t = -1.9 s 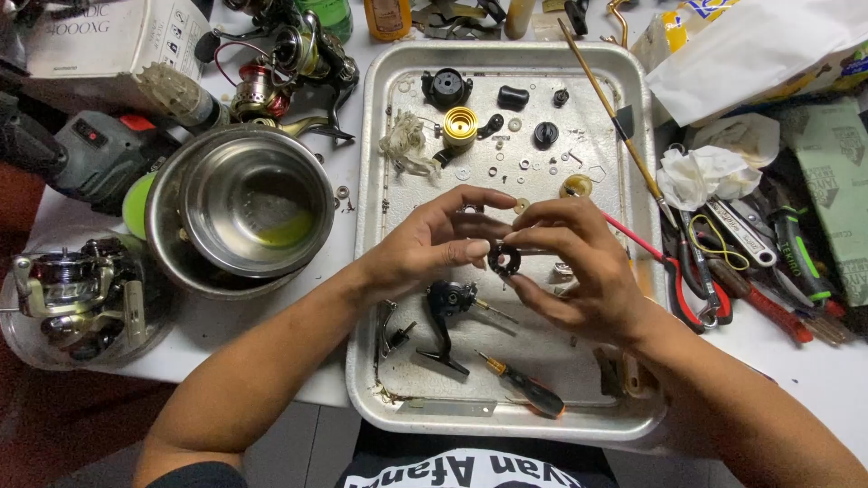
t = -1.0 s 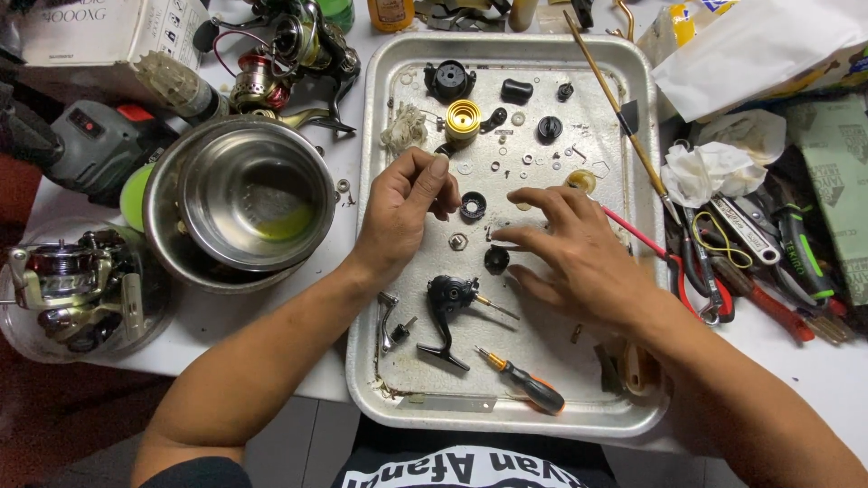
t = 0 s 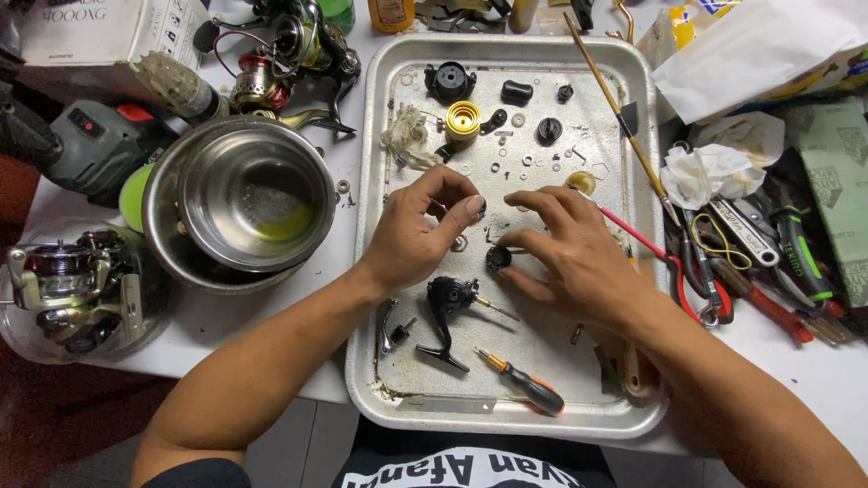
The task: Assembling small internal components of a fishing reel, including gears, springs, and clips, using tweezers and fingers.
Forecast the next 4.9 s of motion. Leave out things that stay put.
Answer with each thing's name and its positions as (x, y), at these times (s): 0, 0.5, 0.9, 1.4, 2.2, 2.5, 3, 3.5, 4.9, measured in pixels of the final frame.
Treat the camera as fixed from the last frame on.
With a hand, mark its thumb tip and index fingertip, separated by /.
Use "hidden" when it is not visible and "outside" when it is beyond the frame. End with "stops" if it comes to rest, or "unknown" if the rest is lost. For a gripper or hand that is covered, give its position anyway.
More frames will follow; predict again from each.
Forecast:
small black ring-shaped roller clutch: (498, 258) (514, 257) (512, 265) (512, 266) (510, 269) (511, 272) stops
left hand: (482, 201)/(478, 200) (489, 249)/(512, 220) (494, 258)/(516, 223) (490, 269)/(517, 220) (491, 265)/(518, 227) (494, 265)/(517, 235) (495, 271)/(521, 231) (499, 275)/(523, 231) (498, 282)/(525, 226)
right hand: (506, 272)/(502, 242) (520, 271)/(523, 234) (514, 277)/(516, 240) (513, 278)/(513, 238) (511, 278)/(509, 242) (511, 281)/(510, 244) (505, 290)/(513, 238) (498, 291)/(512, 244) (502, 295)/(523, 238)

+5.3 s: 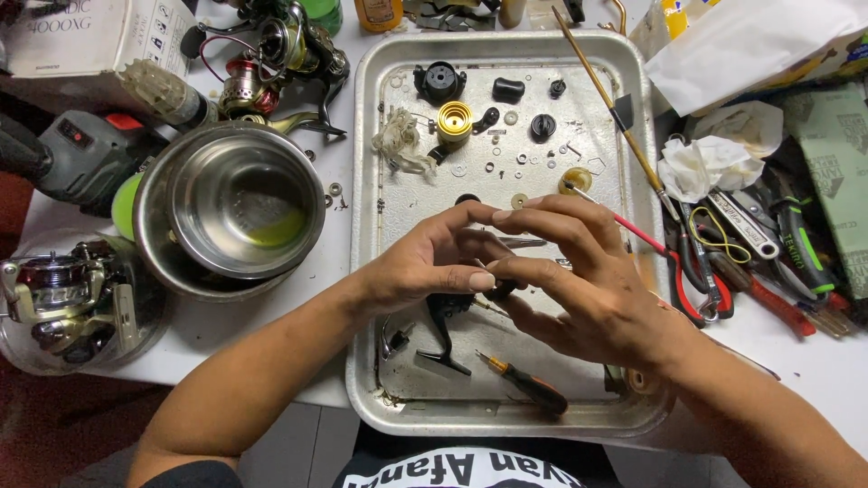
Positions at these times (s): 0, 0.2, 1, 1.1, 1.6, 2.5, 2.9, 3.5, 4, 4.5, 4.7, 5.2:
left hand: (485, 281)/(510, 228) (487, 282)/(511, 223) (488, 280)/(520, 229) (492, 281)/(519, 231) (479, 264)/(517, 223) (480, 285)/(512, 223) (483, 283)/(511, 221) (484, 286)/(517, 223) (483, 285)/(514, 224) (483, 288)/(515, 226) (482, 286)/(514, 222) (481, 301)/(517, 226)
right hand: (500, 286)/(495, 264) (488, 303)/(508, 244) (492, 287)/(501, 251) (497, 287)/(499, 259) (501, 287)/(503, 252) (508, 301)/(493, 249) (494, 313)/(500, 255) (497, 304)/(501, 256) (495, 306)/(501, 260) (499, 308)/(499, 258) stops

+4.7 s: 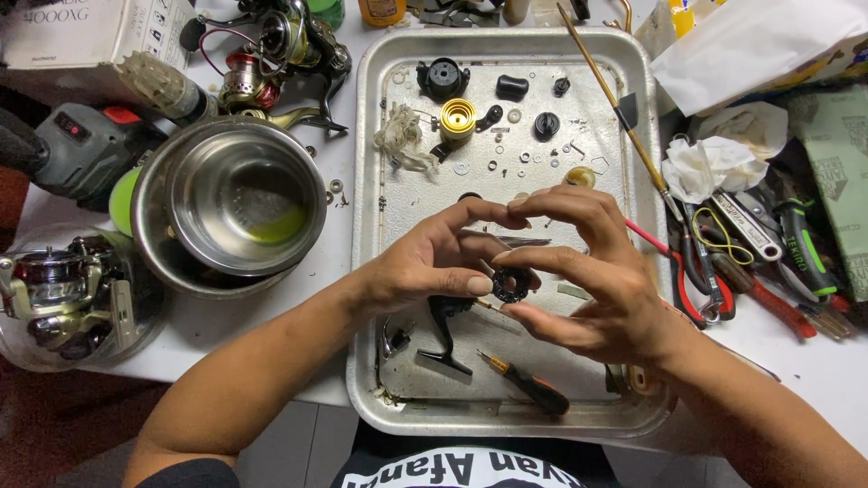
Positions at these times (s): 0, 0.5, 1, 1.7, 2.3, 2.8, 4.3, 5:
small black ring-shaped roller clutch: (510, 283) (510, 286) (505, 298) (502, 300) (501, 295) (499, 291) (507, 294) (509, 289)
right hand: (503, 307)/(502, 259) (506, 309)/(500, 262) (506, 316)/(491, 276) (507, 317)/(498, 280) (506, 313)/(502, 271) (502, 312)/(507, 256) (506, 303)/(494, 271) (500, 310)/(506, 251)

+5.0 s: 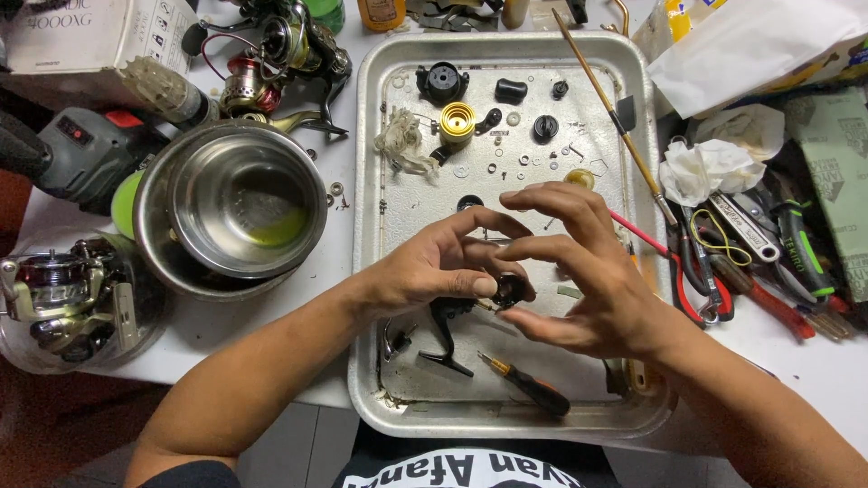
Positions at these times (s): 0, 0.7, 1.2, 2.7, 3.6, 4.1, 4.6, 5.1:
small black ring-shaped roller clutch: (509, 290) (494, 244) (426, 178) (453, 190) (463, 199) (469, 205) (470, 206) (477, 221)
metal tweezers: (506, 243) (506, 243) (506, 243) (536, 224) (559, 265) (555, 285) (557, 287) (547, 262)
left hand: (490, 287)/(519, 233) (476, 249)/(501, 223) (407, 194)/(423, 140) (441, 204)/(444, 172) (452, 213)/(455, 180) (460, 219)/(465, 188) (462, 221)/(464, 189) (463, 228)/(476, 192)
right hand: (500, 311)/(505, 253) (567, 218)/(582, 220) (637, 155)/(639, 155) (546, 236)/(555, 222) (560, 281)/(583, 269) (559, 298)/(579, 291) (566, 301)/(578, 293) (550, 271)/(554, 261)

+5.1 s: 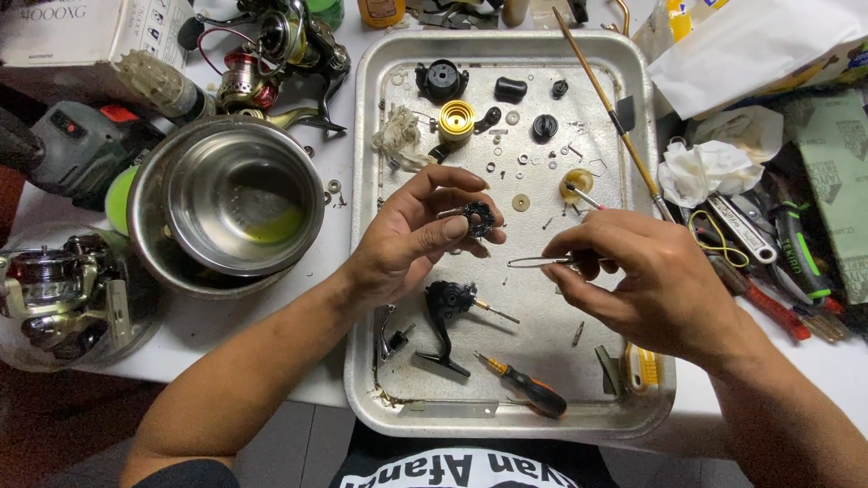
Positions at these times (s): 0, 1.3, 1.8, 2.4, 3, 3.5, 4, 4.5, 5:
small black ring-shaped roller clutch: (476, 220) (497, 251) (501, 256) (501, 258) (501, 259) (496, 259) (472, 221) stops
metal tweezers: (548, 262) (546, 267) (548, 269) (547, 269) (551, 271) (570, 252) (567, 217) (529, 221) (528, 223)
left hand: (463, 226)/(476, 190) (481, 259)/(503, 232) (488, 263)/(507, 239) (488, 265)/(508, 241) (489, 265)/(509, 241) (476, 258)/(504, 239) (452, 217)/(480, 204) (451, 204)/(481, 190) (456, 208)/(486, 194)
right hand: (549, 271)/(553, 261) (547, 275)/(561, 258) (542, 281)/(553, 266) (542, 280)/(551, 268) (543, 280)/(553, 263) (573, 267)/(586, 248) (565, 234)/(572, 215) (536, 229)/(538, 216) (536, 228)/(536, 215)

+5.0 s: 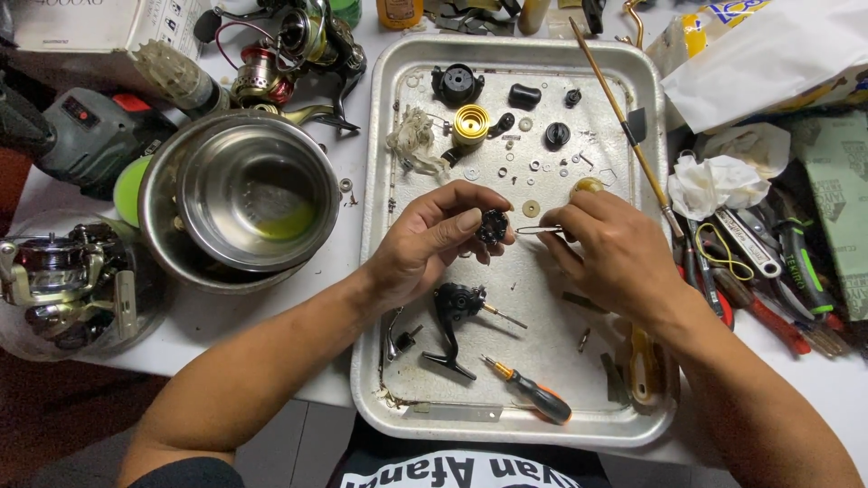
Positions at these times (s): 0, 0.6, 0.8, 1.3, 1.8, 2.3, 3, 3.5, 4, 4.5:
small black ring-shaped roller clutch: (491, 226) (508, 237) (507, 238) (498, 234) (496, 236) (495, 237) (507, 257) stops
metal tweezers: (548, 229) (567, 245) (567, 249) (566, 248) (565, 250) (568, 255) (562, 276) (555, 285) (553, 284) (560, 276)
left hand: (474, 212)/(503, 199) (496, 239)/(513, 216) (496, 240)/(513, 218) (482, 233)/(505, 216) (478, 235)/(502, 217) (477, 238)/(501, 219) (490, 253)/(518, 241) (490, 252)/(519, 238) (491, 253)/(520, 241) (493, 254)/(524, 247)
right hand: (548, 234)/(548, 222) (556, 253)/(566, 237) (556, 257)/(566, 241) (562, 258)/(567, 239) (564, 258)/(569, 241) (566, 265)/(573, 247) (562, 284)/(569, 270) (554, 290)/(558, 275) (552, 291)/(558, 277) (557, 283)/(565, 267)

